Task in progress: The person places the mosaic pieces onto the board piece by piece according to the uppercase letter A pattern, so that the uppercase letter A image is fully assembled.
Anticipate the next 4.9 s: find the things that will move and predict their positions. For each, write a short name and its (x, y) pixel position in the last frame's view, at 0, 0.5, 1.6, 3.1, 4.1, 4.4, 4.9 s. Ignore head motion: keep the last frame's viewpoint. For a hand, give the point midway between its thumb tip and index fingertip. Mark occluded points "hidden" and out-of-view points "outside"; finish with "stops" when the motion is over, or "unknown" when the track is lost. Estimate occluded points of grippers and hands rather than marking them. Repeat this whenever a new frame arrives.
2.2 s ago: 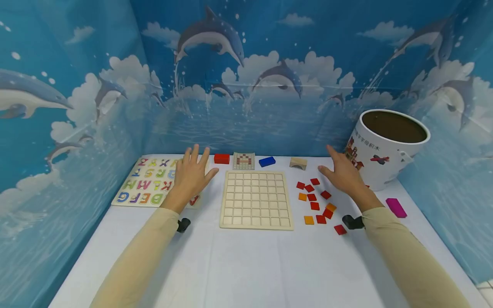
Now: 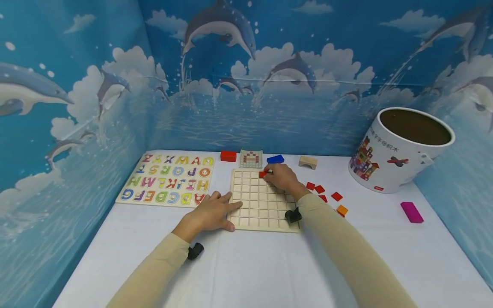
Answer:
red square mosaic tile: (337, 196) hidden (337, 194) (275, 180) stops
right hand: (271, 175) (299, 172) (341, 196) (281, 179) (319, 177) (325, 185) (326, 188)

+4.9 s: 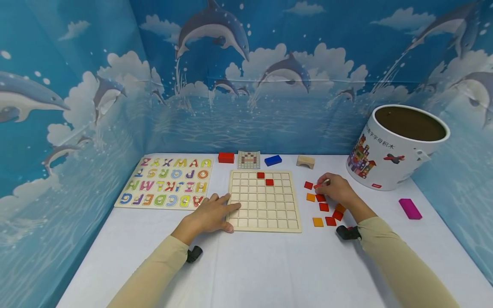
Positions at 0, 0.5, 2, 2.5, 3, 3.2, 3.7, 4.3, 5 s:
red square mosaic tile: (317, 187) (318, 177) (279, 189) stops
red square mosaic tile: (308, 185) (308, 185) (308, 185) (308, 185) (308, 184) (308, 184) (309, 182) (291, 183) (279, 196)
right hand: (324, 187) (324, 177) (294, 182) (315, 176) (314, 184) (314, 185) (313, 183) (297, 183) (288, 196)

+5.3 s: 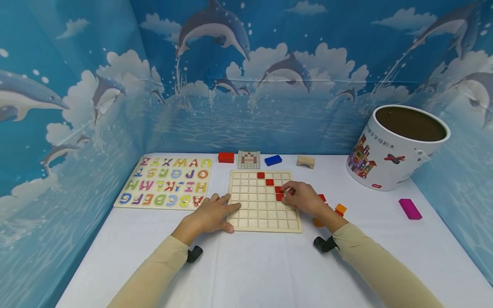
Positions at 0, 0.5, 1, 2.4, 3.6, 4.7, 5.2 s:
red square mosaic tile: (321, 198) (321, 198) (319, 198) (308, 186) (281, 204) stops
right hand: (289, 194) (322, 178) (325, 193) (313, 185) (289, 205) (328, 201) (327, 207)

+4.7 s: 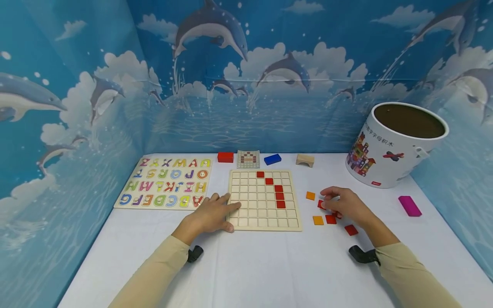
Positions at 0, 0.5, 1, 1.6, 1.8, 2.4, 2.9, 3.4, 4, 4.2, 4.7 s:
red square mosaic tile: (322, 204) (322, 203) (324, 189) (264, 177) (255, 179) stops
right hand: (327, 199) (326, 205) (325, 192) (273, 175) (262, 178) (266, 175) (324, 186) (353, 223) (353, 230) (353, 231) (346, 225)

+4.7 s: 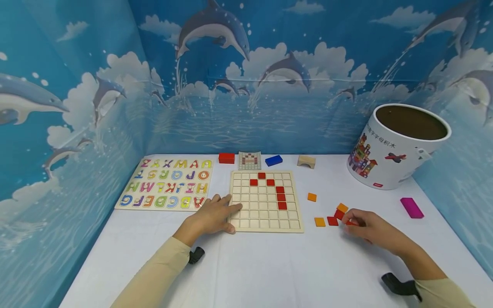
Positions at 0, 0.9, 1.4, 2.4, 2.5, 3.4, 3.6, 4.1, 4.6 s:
red square mosaic tile: (351, 223) (278, 189) (247, 188) stops
red square mosaic tile: (333, 221) (333, 221) (333, 221) (333, 221) (333, 221) (334, 220) (335, 221) (332, 199) (281, 180)
right hand: (348, 226) (285, 189) (254, 188) (326, 188) (334, 193) (338, 223) (341, 222) (336, 192) (288, 180)

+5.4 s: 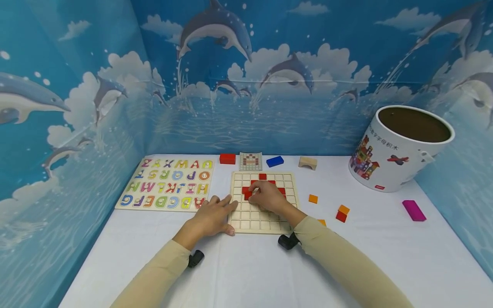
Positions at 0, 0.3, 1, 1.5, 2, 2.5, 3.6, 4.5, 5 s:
red square mosaic tile: (340, 216) (340, 216) (340, 216) (341, 216) (342, 216) (341, 217) (342, 214) (318, 183) (263, 191)
right hand: (256, 196) (255, 198) (255, 203) (316, 196) (346, 218) (349, 219) (348, 214) (325, 182) (272, 191)

